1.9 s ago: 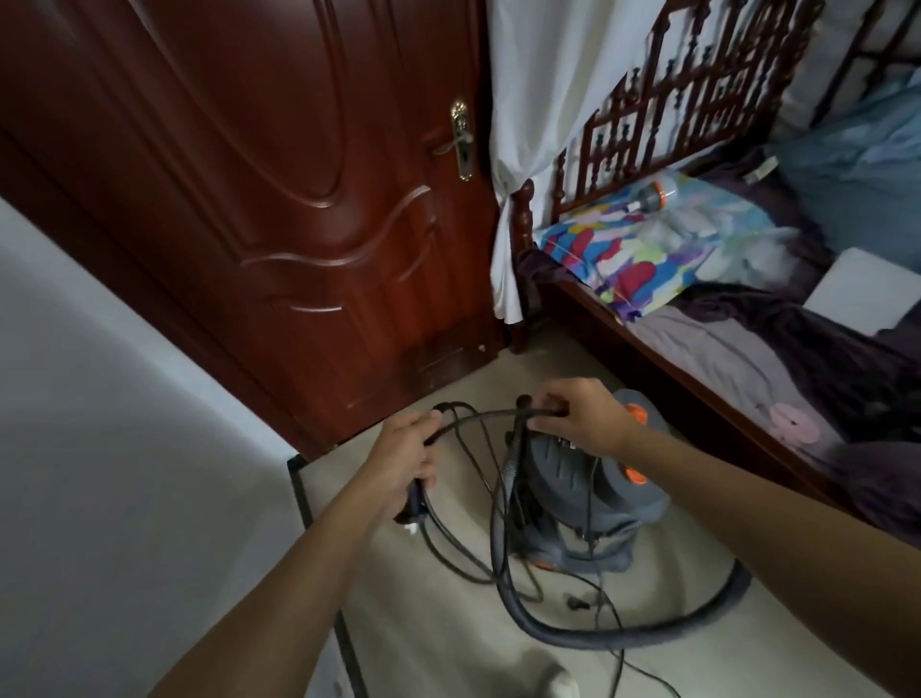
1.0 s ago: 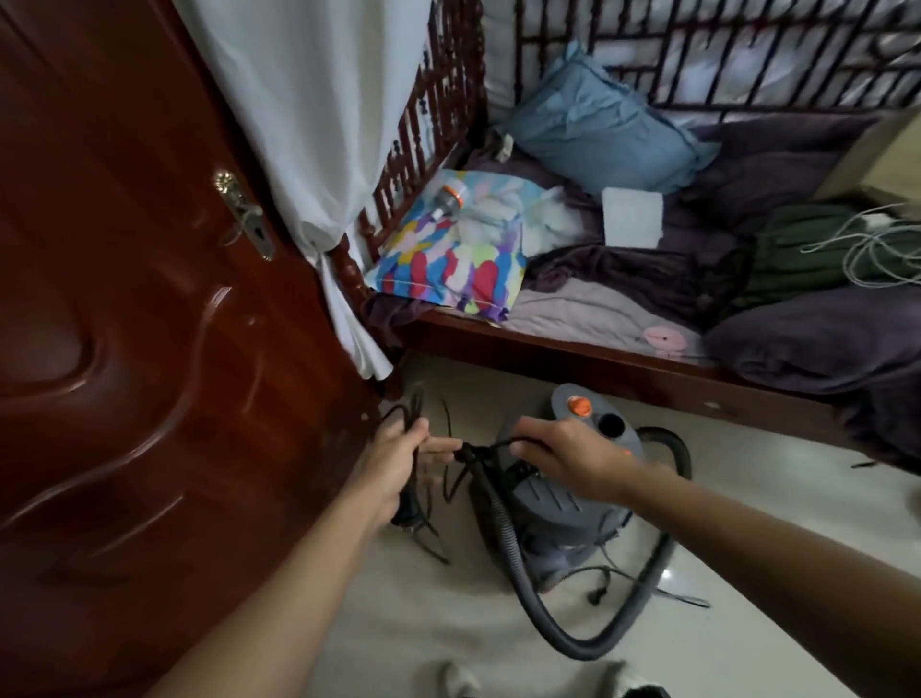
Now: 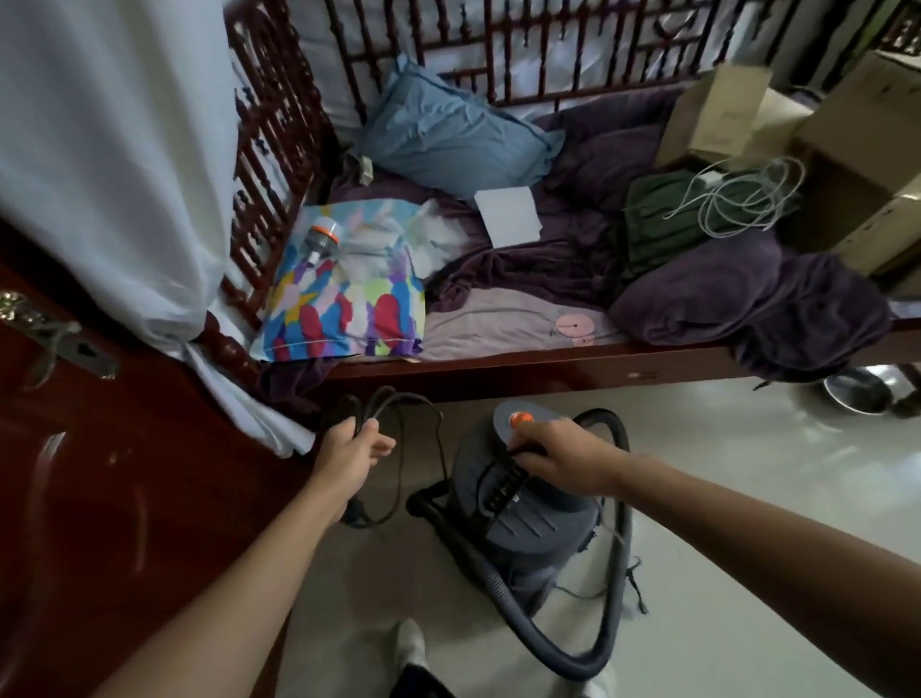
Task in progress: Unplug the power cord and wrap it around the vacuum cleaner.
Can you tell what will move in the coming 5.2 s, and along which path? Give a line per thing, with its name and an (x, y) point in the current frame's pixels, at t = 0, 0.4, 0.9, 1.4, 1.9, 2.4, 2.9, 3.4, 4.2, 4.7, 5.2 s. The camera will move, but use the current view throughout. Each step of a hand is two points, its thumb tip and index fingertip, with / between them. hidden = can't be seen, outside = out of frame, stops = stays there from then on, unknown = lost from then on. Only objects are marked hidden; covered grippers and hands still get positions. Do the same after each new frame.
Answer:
black power cord: (396, 446) (421, 436) (376, 356) (458, 465) (424, 443) (436, 426) (446, 434) (434, 447) (507, 496) (509, 507) (507, 484)
left hand: (371, 421)/(381, 426) (411, 394)/(402, 406) (362, 341)/(364, 363) (446, 416)/(438, 439) (418, 416)/(418, 443) (414, 386)/(412, 412) (451, 380)/(438, 399) (469, 437)/(449, 457) (480, 415)/(478, 413) (513, 395)/(511, 395) (516, 442)/(519, 417)
right hand: (518, 460)/(513, 454) (477, 405)/(486, 405) (607, 505)/(613, 534) (504, 442)/(512, 442) (676, 529)/(676, 554) (528, 453)/(536, 454) (515, 432)/(526, 434) (493, 487)/(534, 452) (596, 523)/(596, 538) (612, 466)/(609, 470) (559, 475)/(589, 472)

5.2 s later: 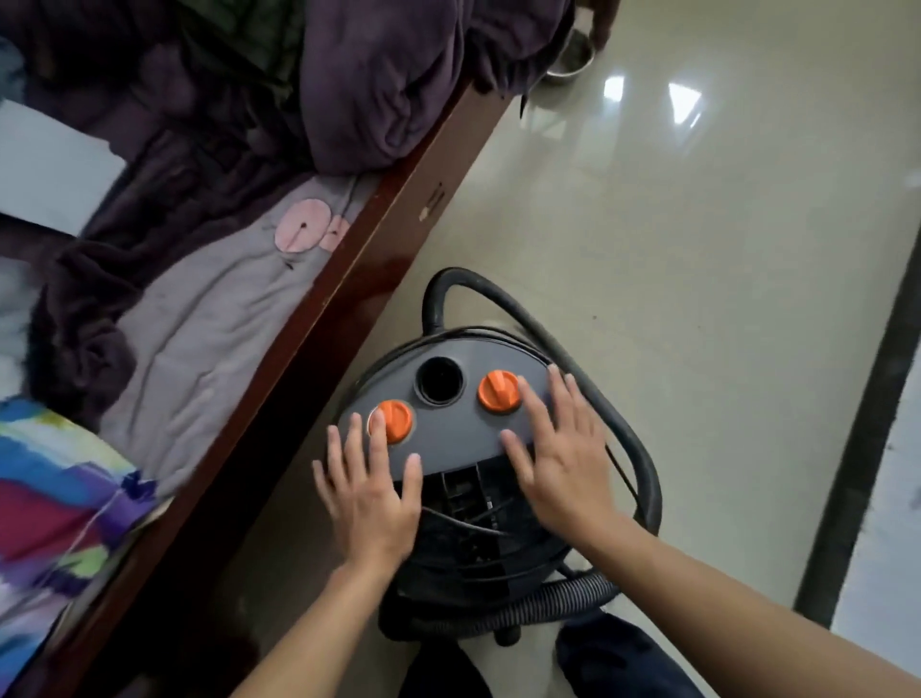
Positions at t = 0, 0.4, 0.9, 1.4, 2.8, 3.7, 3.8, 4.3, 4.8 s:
black power cord: (468, 521) (479, 503) (576, 385) (686, 239) outside outside outside outside outside
gray canister vacuum cleaner with orange knobs: (468, 468) (481, 462) (567, 362) (651, 247) outside outside outside outside outside
left hand: (413, 458)/(377, 418) (431, 432)/(404, 391) (538, 307)/(520, 276) (654, 170)/(636, 145) outside outside outside outside outside
right hand: (506, 432)/(524, 381) (515, 409)/(529, 367) (650, 298)/(658, 276) (770, 157)/(769, 148) outside outside outside outside outside

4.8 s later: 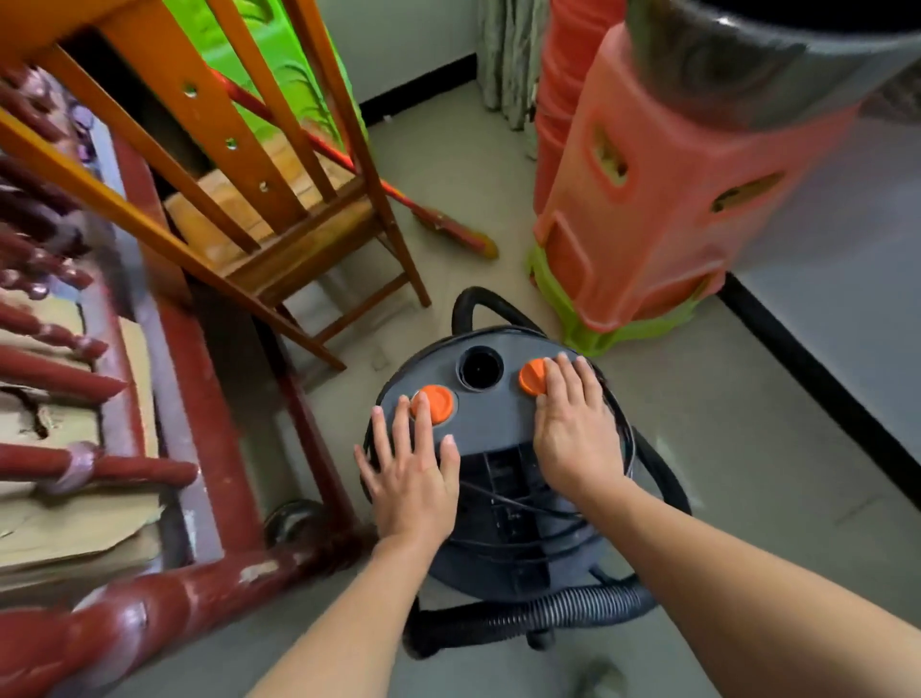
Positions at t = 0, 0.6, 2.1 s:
black power cord: (507, 501) (420, 363) (381, 309)
gray canister vacuum cleaner with orange knobs: (501, 461) (411, 333) (383, 285)
left hand: (446, 438)/(419, 403) (361, 323)/(338, 305) (340, 263)/(312, 245)
right hand: (545, 394)/(551, 365) (440, 265)/(447, 249) (395, 259)/(448, 210)

